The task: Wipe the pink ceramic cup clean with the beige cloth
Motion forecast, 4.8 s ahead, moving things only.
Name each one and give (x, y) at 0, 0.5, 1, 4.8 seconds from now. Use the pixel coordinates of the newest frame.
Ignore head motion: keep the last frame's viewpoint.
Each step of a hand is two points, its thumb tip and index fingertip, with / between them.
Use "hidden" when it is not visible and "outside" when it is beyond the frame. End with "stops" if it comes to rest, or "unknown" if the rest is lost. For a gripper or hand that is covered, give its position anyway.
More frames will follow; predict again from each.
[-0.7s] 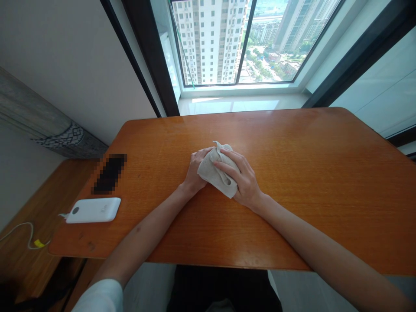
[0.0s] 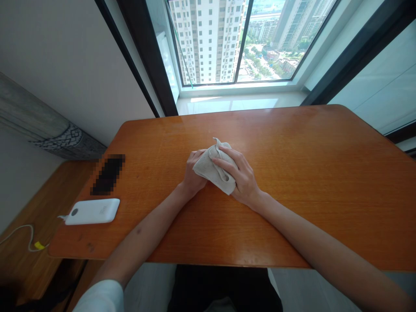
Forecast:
left hand: (215, 163)/(214, 159) (214, 164)/(215, 163) (218, 163)/(219, 156) (220, 167)/(215, 169)

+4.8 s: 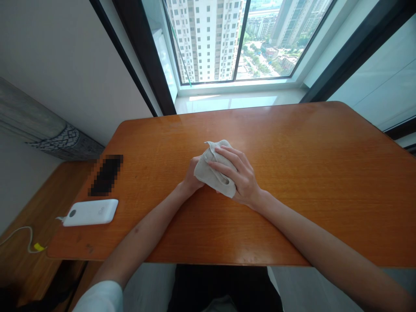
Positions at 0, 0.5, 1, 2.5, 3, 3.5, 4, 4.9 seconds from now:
beige cloth: (215, 169) (213, 172) (214, 170) (213, 172) (213, 172) (219, 171) (223, 170) (225, 157)
pink ceramic cup: hidden hidden hidden hidden hidden (217, 185) (218, 181) (216, 167)
right hand: (215, 181)/(208, 165) (216, 182)/(209, 167) (215, 183)/(210, 164) (213, 184)/(205, 170) (213, 189)/(211, 165) (220, 179)/(216, 164) (224, 182)/(219, 164) (231, 160)/(224, 146)

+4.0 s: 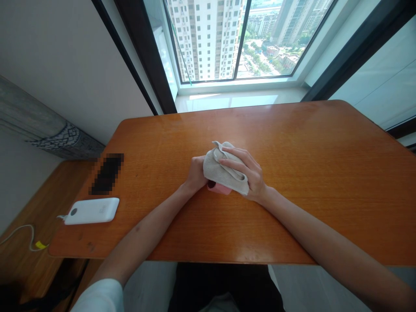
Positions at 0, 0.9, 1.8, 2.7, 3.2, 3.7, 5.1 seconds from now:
beige cloth: (224, 168) (226, 155) (225, 154) (240, 153) (234, 154) (234, 151) (238, 150)
pink ceramic cup: (219, 179) (217, 166) (211, 160) (226, 169) (223, 167) (227, 167) (232, 169)
left hand: (218, 165)/(214, 170) (209, 154)/(212, 149) (203, 155)/(208, 144) (223, 182)/(226, 181) (229, 178)/(226, 177) (236, 181)/(231, 183) (238, 184)/(230, 185)
right hand: (225, 181)/(221, 163) (232, 159)/(225, 145) (230, 158)/(223, 145) (237, 149)/(230, 144) (234, 153)/(227, 145) (235, 151)/(228, 144) (238, 149)/(231, 143)

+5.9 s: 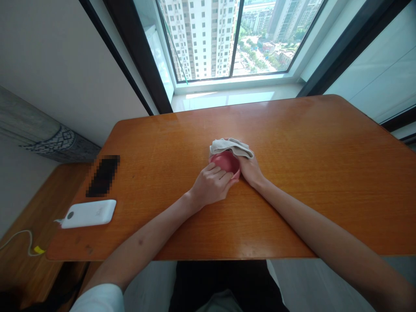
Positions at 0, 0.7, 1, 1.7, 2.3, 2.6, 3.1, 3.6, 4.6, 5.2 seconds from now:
left hand: (237, 179)/(229, 181) (227, 176)/(219, 176) (214, 179)/(212, 173) (226, 182)/(214, 179) (229, 176)/(216, 176) (222, 175)/(217, 172) (209, 176)/(213, 173) (208, 176)/(213, 175) (221, 175)/(224, 172) (209, 176)/(213, 175)

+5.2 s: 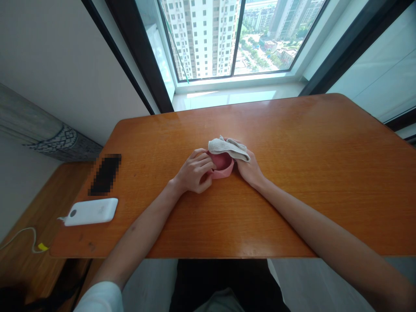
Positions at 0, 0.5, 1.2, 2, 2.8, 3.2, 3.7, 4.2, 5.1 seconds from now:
pink ceramic cup: (220, 162) (222, 162) (218, 161) (218, 159) (217, 159) (216, 159) (215, 158) (215, 158) (208, 155)
left hand: (210, 176)/(214, 174) (214, 172)/(218, 174) (217, 175)/(222, 168) (221, 173)/(226, 167) (212, 172)/(218, 171) (218, 171)/(227, 164) (211, 171)/(220, 164) (208, 169)/(216, 169) (221, 160)/(217, 165)
right hand: (229, 150)/(222, 140) (229, 149)/(223, 140) (229, 149)/(223, 139) (229, 149)/(222, 140) (229, 150)/(222, 140) (229, 149)/(222, 139) (229, 150)/(223, 140) (229, 150)/(223, 140) (223, 158)/(215, 145)

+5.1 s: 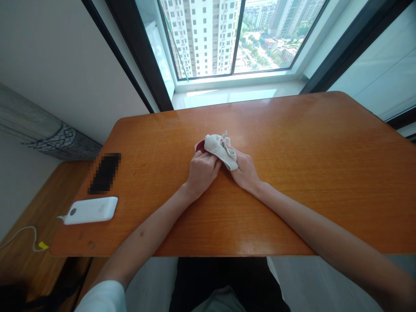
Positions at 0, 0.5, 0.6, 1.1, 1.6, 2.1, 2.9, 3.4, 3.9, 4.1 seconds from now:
beige cloth: (222, 150) (218, 149) (220, 154) (219, 155) (217, 147) (219, 146) (229, 143) (232, 143) (230, 143) (228, 143)
pink ceramic cup: (208, 153) (206, 153) (207, 152) (207, 152) (206, 153) (206, 153) (214, 156) (216, 159) (217, 158) (216, 155)
left hand: (221, 159)/(217, 164) (216, 160)/(215, 164) (217, 162)/(216, 165) (218, 163)/(216, 166) (216, 160)/(216, 164) (218, 160)/(217, 163) (218, 164)/(220, 165) (216, 166)/(218, 171) (217, 166)/(222, 168) (221, 164)/(224, 166)
right hand: (223, 156)/(215, 144) (221, 155)/(212, 154) (223, 160)/(213, 152) (222, 160)/(212, 145) (221, 156)/(211, 146) (220, 151)/(212, 151) (229, 143)/(229, 153) (233, 138)/(222, 136) (230, 143)/(222, 144) (228, 145)/(222, 147)

